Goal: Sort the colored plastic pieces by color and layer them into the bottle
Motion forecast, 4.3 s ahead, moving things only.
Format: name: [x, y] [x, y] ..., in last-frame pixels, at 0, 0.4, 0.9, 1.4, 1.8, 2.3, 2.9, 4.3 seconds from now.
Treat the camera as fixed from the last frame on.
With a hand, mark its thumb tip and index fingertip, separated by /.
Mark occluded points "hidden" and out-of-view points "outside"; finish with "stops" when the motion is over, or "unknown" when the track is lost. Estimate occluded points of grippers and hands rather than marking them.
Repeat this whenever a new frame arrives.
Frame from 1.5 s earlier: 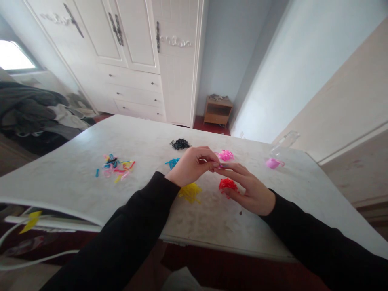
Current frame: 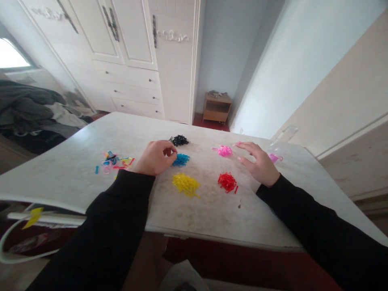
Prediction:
left hand: [175, 155]/[176, 156] [175, 155]/[176, 156] [174, 155]/[176, 157] [174, 156]/[175, 158] [172, 158]/[174, 160] [109, 144]/[115, 142] [110, 160]/[111, 158] [107, 163]/[110, 156]
right hand: [237, 157]/[232, 147] [236, 158]/[232, 153] [235, 160]/[231, 150] [235, 159]/[234, 150] [235, 160]/[233, 151] [234, 161]/[233, 152] [232, 162]/[232, 153] [231, 165]/[230, 161]

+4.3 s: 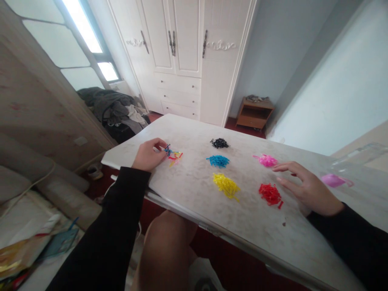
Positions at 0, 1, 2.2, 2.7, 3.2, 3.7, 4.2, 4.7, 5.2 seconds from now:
small black plastic piece: hidden hidden hidden hidden hidden [167, 147] [168, 148] [186, 146] [216, 139]
left hand: [165, 153]/[166, 148] [165, 154]/[167, 149] [165, 151]/[166, 148] [165, 147]/[166, 147] [168, 151]/[169, 152] [166, 149]/[163, 149] [168, 151]/[166, 151] [185, 146]/[187, 142] [217, 139]/[219, 132]
right hand: [276, 177]/[274, 172] [276, 178]/[273, 177] [275, 180]/[273, 179] stops

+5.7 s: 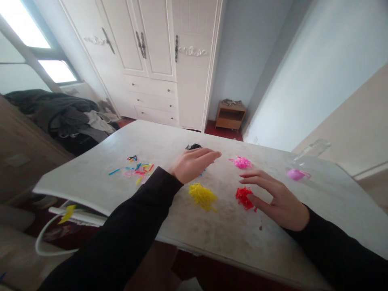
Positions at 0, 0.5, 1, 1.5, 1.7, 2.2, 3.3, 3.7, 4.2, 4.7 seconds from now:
small black plastic piece: hidden hidden hidden hidden hidden [210, 157] [202, 154] hidden hidden hidden
left hand: [211, 159]/[221, 156] [219, 174]/[226, 172] [222, 183]/[228, 183] [221, 187]/[227, 187] [220, 189]/[229, 191] [209, 158]/[205, 156] [201, 158]/[197, 159] [196, 157]/[194, 158] [145, 146]/[147, 143] [137, 159]/[140, 159]
right hand: [248, 193]/[240, 185] [246, 201]/[232, 185] [245, 205]/[228, 185] [244, 207]/[227, 186] [243, 209]/[226, 186] [250, 186]/[240, 171] [251, 184]/[244, 175] [249, 185]/[243, 177] stops

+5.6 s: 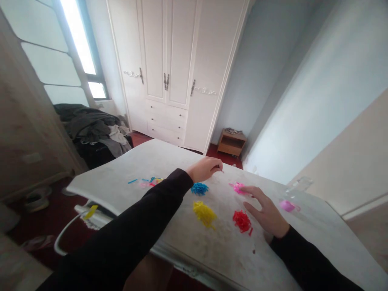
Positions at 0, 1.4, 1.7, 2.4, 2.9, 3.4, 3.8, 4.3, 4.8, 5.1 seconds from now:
black plastic strip: [222, 171] [238, 189] [236, 190] [234, 191] [201, 166] [204, 170] [209, 176] hidden hidden hidden
left hand: [219, 169]/[220, 172] [229, 184]/[233, 186] [229, 183]/[234, 188] [226, 181]/[231, 186] [199, 162]/[201, 165] [202, 165]/[205, 168] [209, 168]/[211, 169] [212, 180]/[214, 186] [211, 177]/[214, 181] [211, 176]/[213, 178]
right hand: [244, 201]/[238, 190] [244, 215]/[236, 192] [243, 216]/[235, 194] [243, 217]/[233, 198] [245, 217]/[234, 205] [246, 218]/[235, 208] [246, 218]/[235, 209] stops

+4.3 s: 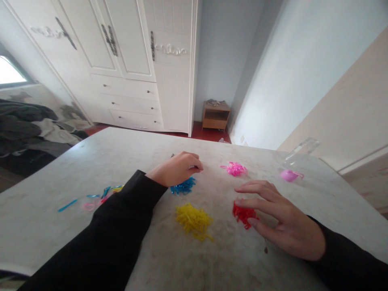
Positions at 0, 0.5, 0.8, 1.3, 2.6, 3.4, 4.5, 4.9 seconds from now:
black plastic strip: hidden hidden hidden [210, 172] [185, 153] hidden hidden hidden
small yellow plastic piece: hidden hidden hidden hidden hidden hidden [216, 175] [222, 184]
left hand: [199, 168]/[203, 174] [196, 164]/[201, 168] [196, 162]/[200, 165] [215, 176]/[219, 175] [183, 150]/[188, 150] [223, 185]/[228, 181] [219, 180]/[218, 175] [226, 191]/[221, 185]
right hand: [252, 214]/[235, 206] [251, 215]/[236, 209] [251, 216]/[235, 209] [251, 214]/[234, 199] [249, 217]/[234, 207] [247, 217]/[230, 191] [247, 189]/[241, 169] [248, 219]/[233, 192]

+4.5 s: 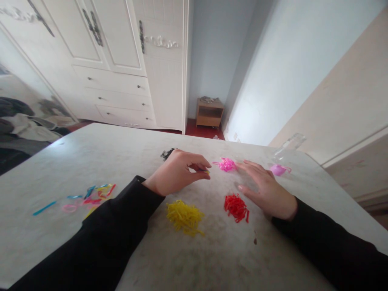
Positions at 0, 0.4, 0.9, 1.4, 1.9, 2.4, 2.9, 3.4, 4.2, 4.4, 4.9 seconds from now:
small yellow plastic piece: [208, 171] [213, 180] [218, 188] [219, 188] [212, 206] [203, 219] hidden hidden hidden hidden hidden
small pink plastic piece: hidden hidden hidden hidden hidden hidden [218, 182] [220, 187] [222, 182] [222, 182] [229, 171]
left hand: [211, 176]/[209, 171] [217, 186]/[213, 180] [218, 188]/[219, 189] [219, 189]/[219, 192] [212, 172]/[211, 174] [211, 169]/[215, 168] [221, 186]/[227, 172] [222, 192]/[228, 179] [218, 184]/[220, 187] [216, 184]/[220, 186] [205, 179]/[210, 180]
right hand: [239, 185]/[233, 165] [239, 213]/[224, 187] [237, 220]/[217, 194] [237, 213]/[220, 191] [232, 231]/[213, 212] [224, 236]/[205, 223] [232, 210]/[218, 192] [234, 214]/[218, 189] [235, 212]/[218, 189] [235, 213]/[218, 189] [240, 194]/[228, 174]

